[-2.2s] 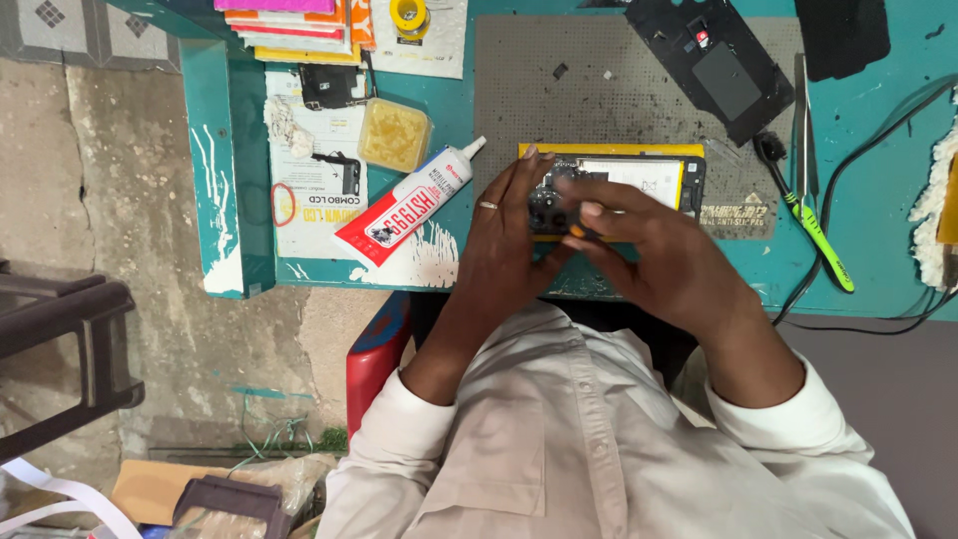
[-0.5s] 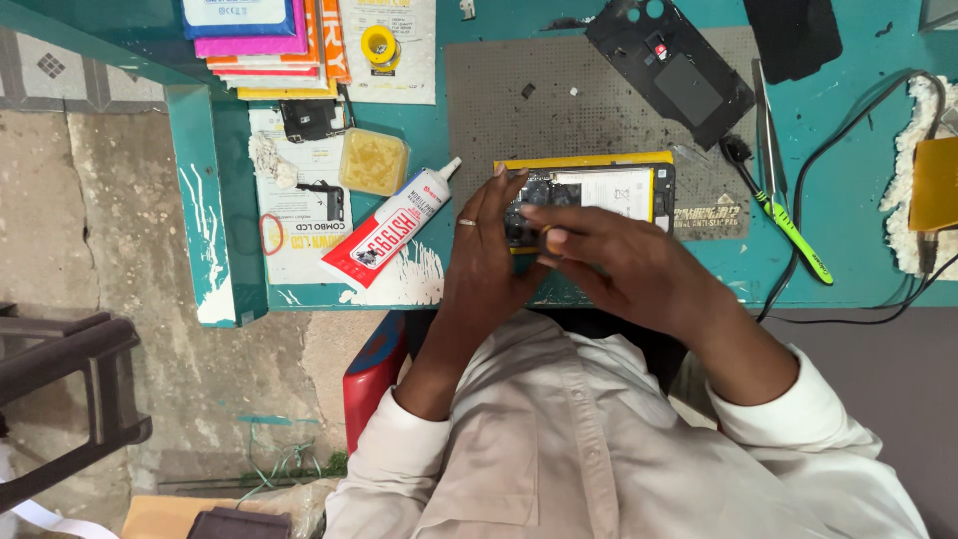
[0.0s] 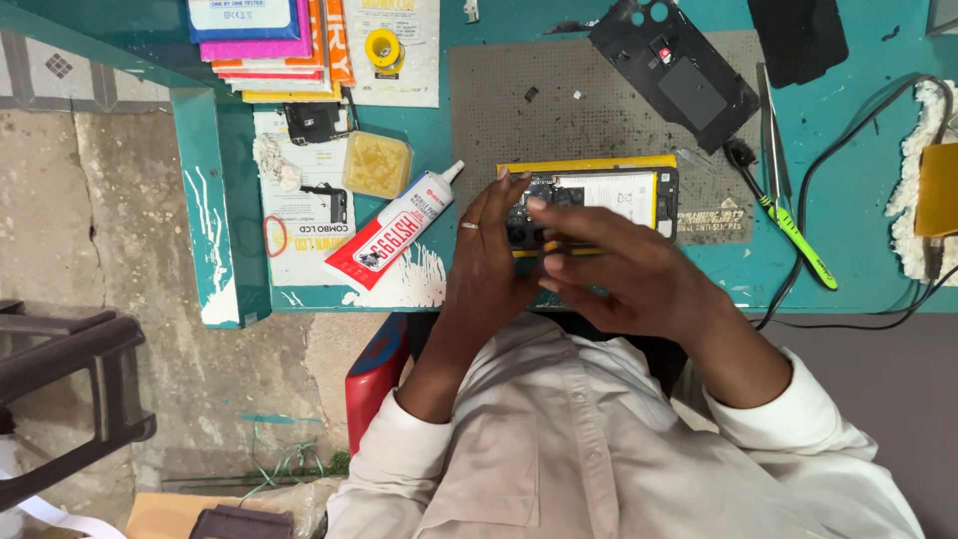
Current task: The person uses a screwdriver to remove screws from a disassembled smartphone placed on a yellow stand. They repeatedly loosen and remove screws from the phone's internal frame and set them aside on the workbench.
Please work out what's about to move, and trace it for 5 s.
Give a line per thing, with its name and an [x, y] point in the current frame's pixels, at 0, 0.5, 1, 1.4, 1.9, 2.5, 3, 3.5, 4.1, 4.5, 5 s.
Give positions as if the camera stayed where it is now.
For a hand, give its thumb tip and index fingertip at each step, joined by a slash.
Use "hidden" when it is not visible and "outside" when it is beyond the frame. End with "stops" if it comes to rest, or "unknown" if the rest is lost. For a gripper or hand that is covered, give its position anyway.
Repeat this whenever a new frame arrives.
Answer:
black and orange screwdriver: [551, 244] [556, 242] [565, 245] [558, 249] [563, 236] [618, 230] [762, 226] [749, 224] [744, 221] stops
left hand: [543, 253]/[504, 176] [548, 256]/[504, 179] [558, 251]/[503, 176] [546, 256]/[506, 177] [556, 251]/[504, 176] [563, 250]/[527, 177] [624, 85]/[636, 57] [672, 63]/[679, 47] [662, 50]/[699, 15] [666, 49]/[695, 15] [680, 57]/[684, 49]
right hand: [559, 289]/[556, 265] [548, 279]/[556, 238] [542, 263]/[566, 240] [550, 279]/[557, 265] [554, 260]/[574, 230] [581, 248]/[655, 224] [759, 224]/[836, 232] [734, 219]/[814, 226] [730, 218]/[810, 222] stops

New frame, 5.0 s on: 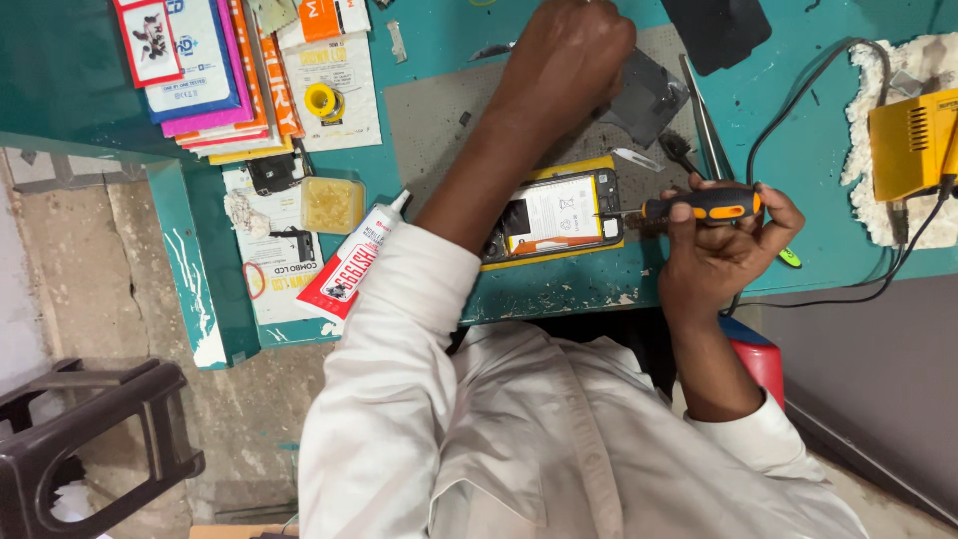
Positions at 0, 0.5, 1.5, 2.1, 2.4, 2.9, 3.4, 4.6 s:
black and orange screwdriver: [692, 207] [698, 206] [665, 236] [668, 218] [658, 222] [641, 221] [643, 264] [520, 202]
left hand: [608, 57]/[607, 50] [524, 64]/[513, 10] [523, 306]/[482, 264] [487, 282]/[456, 266] [493, 280]/[457, 257] [498, 286]/[452, 252] [529, 307]/[475, 258] [483, 250]/[432, 225]
right hand: [677, 203]/[755, 195] [685, 200]/[761, 195] [644, 246]/[742, 216] [658, 228]/[731, 187] [642, 234]/[712, 194] [628, 234]/[693, 189] [627, 278]/[722, 245] [525, 234]/[558, 176]

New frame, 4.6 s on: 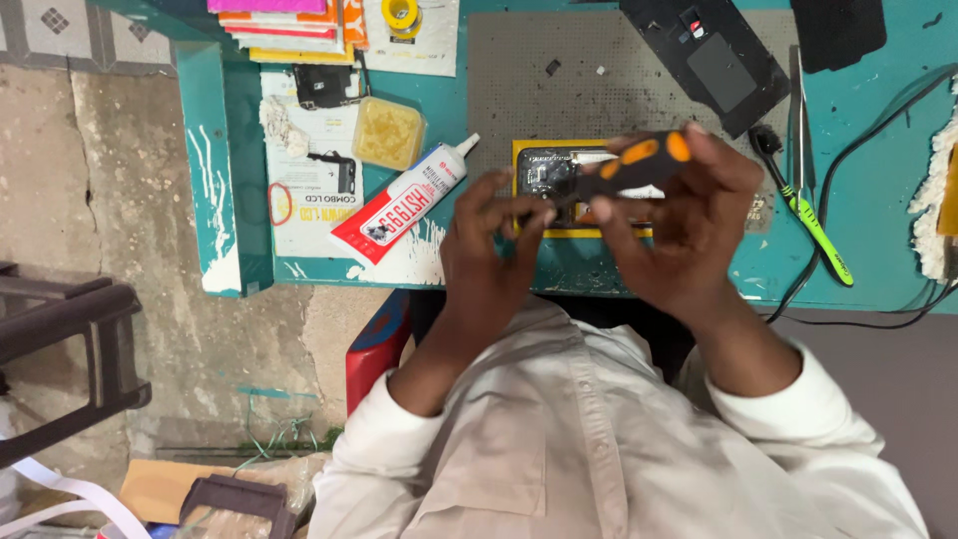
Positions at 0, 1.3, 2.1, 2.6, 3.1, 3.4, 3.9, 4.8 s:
black and orange screwdriver: [621, 168] [536, 128] [524, 125] [530, 115] [539, 129] [534, 130] [534, 112] [510, 142]
left hand: [544, 216]/[501, 178] [555, 211]/[479, 142] [579, 234]/[484, 144] [580, 233]/[483, 144] [580, 235]/[483, 143] [580, 233]/[482, 141] [577, 232]/[484, 136] [579, 230]/[489, 136]
right hand: [607, 204]/[688, 144] [547, 162]/[555, 114] [511, 162]/[537, 112] [527, 158]/[543, 105] [516, 157]/[545, 107] [510, 151]/[537, 99] [509, 144]/[530, 93] [503, 164]/[513, 128]

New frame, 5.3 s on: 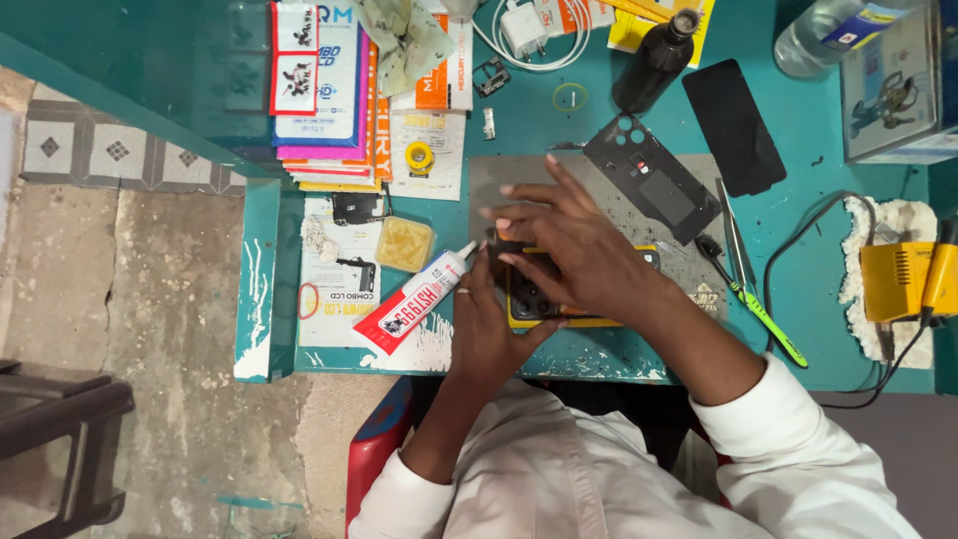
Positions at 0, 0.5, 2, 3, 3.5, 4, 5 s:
black and orange screwdriver: [507, 246] [515, 246] [514, 238] [706, 333] [707, 335] [729, 326] [671, 362]
left hand: [562, 326]/[480, 249] [560, 325]/[480, 249] [561, 328]/[479, 252] [670, 188]/[674, 173] [670, 172]/[678, 161] [548, 108]/[519, 83] [568, 389]/[540, 347]
right hand: [505, 266]/[508, 238] [510, 268]/[519, 239] [508, 264]/[523, 229] [715, 342]/[769, 345] [716, 343]/[769, 345] [745, 338]/[795, 337] [661, 367]/[737, 349]

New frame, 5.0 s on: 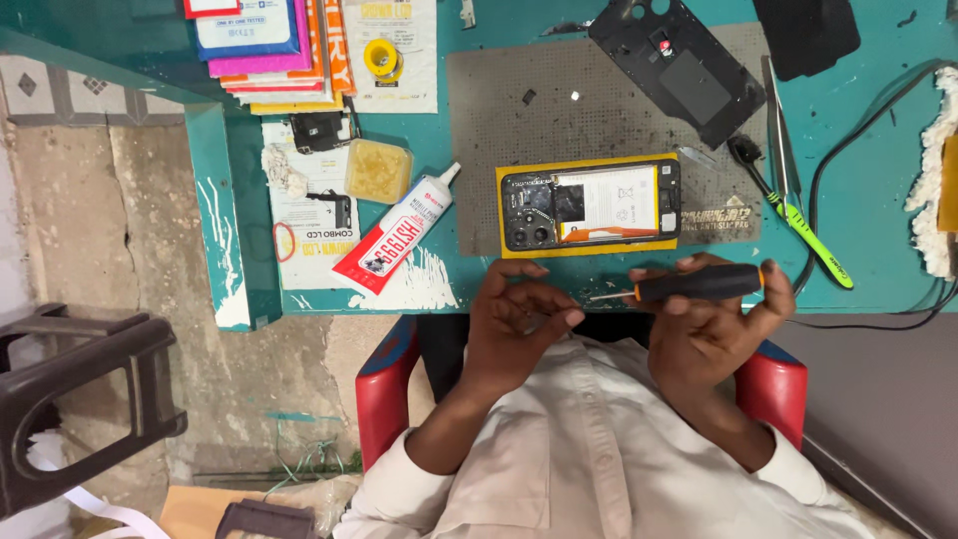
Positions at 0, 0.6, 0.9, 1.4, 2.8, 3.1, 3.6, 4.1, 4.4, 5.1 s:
black and orange screwdriver: [689, 284] [687, 287] [690, 290] [691, 307] [760, 242] [746, 184] [722, 184] [712, 177] [708, 175] [704, 171]
left hand: [573, 317]/[541, 274] [579, 320]/[548, 276] [579, 322]/[550, 278] [581, 326]/[552, 281] [633, 276]/[613, 221] [648, 214]/[664, 133] [642, 220]/[652, 136] [637, 225]/[645, 138] [639, 227]/[648, 146] [640, 225]/[649, 148]
right hand: [677, 291]/[768, 268] [678, 297]/[758, 268] [679, 301]/[761, 271] [661, 304]/[756, 288] [719, 256]/[848, 226] [710, 197]/[815, 173] [690, 194]/[770, 174] [687, 194]/[756, 162] [681, 193]/[748, 152] [691, 198]/[743, 161]

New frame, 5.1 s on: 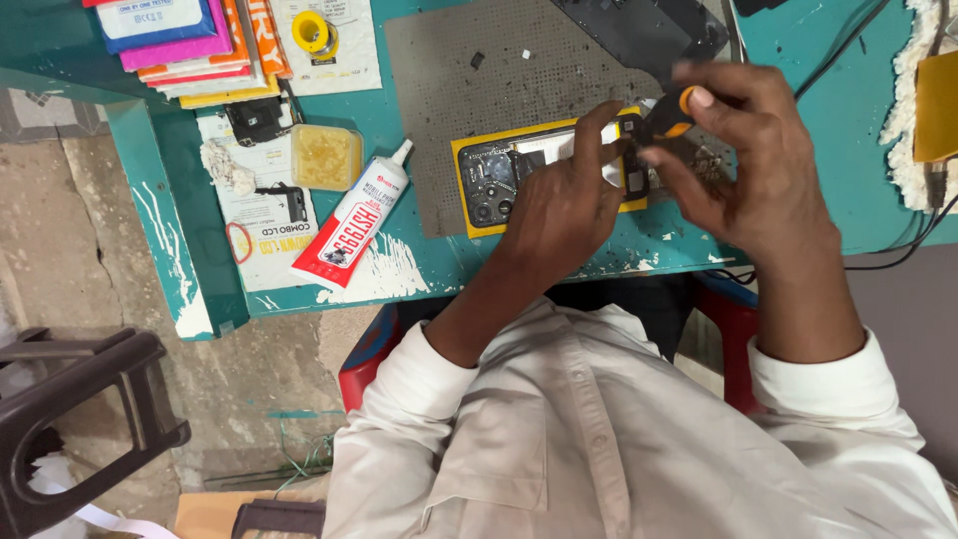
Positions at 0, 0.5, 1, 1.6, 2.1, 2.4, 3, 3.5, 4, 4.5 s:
black and orange screwdriver: [665, 118] [672, 123] [672, 120] [676, 110] [675, 106] [668, 107] [677, 101] [667, 109] [671, 119] [688, 116]
left hand: [609, 183]/[609, 101] [563, 220]/[508, 152] [549, 215]/[476, 140] [550, 215]/[475, 139] [549, 215]/[474, 139] [550, 216]/[470, 139] [550, 219]/[447, 136] stops
right hand: [656, 149]/[702, 102] [643, 151]/[712, 109] [641, 149]/[704, 101] [651, 144]/[715, 86] [639, 131]/[713, 78] [636, 135]/[700, 82] [649, 128]/[717, 80] [649, 139]/[700, 98] [647, 147]/[707, 108] [660, 137]/[723, 98]

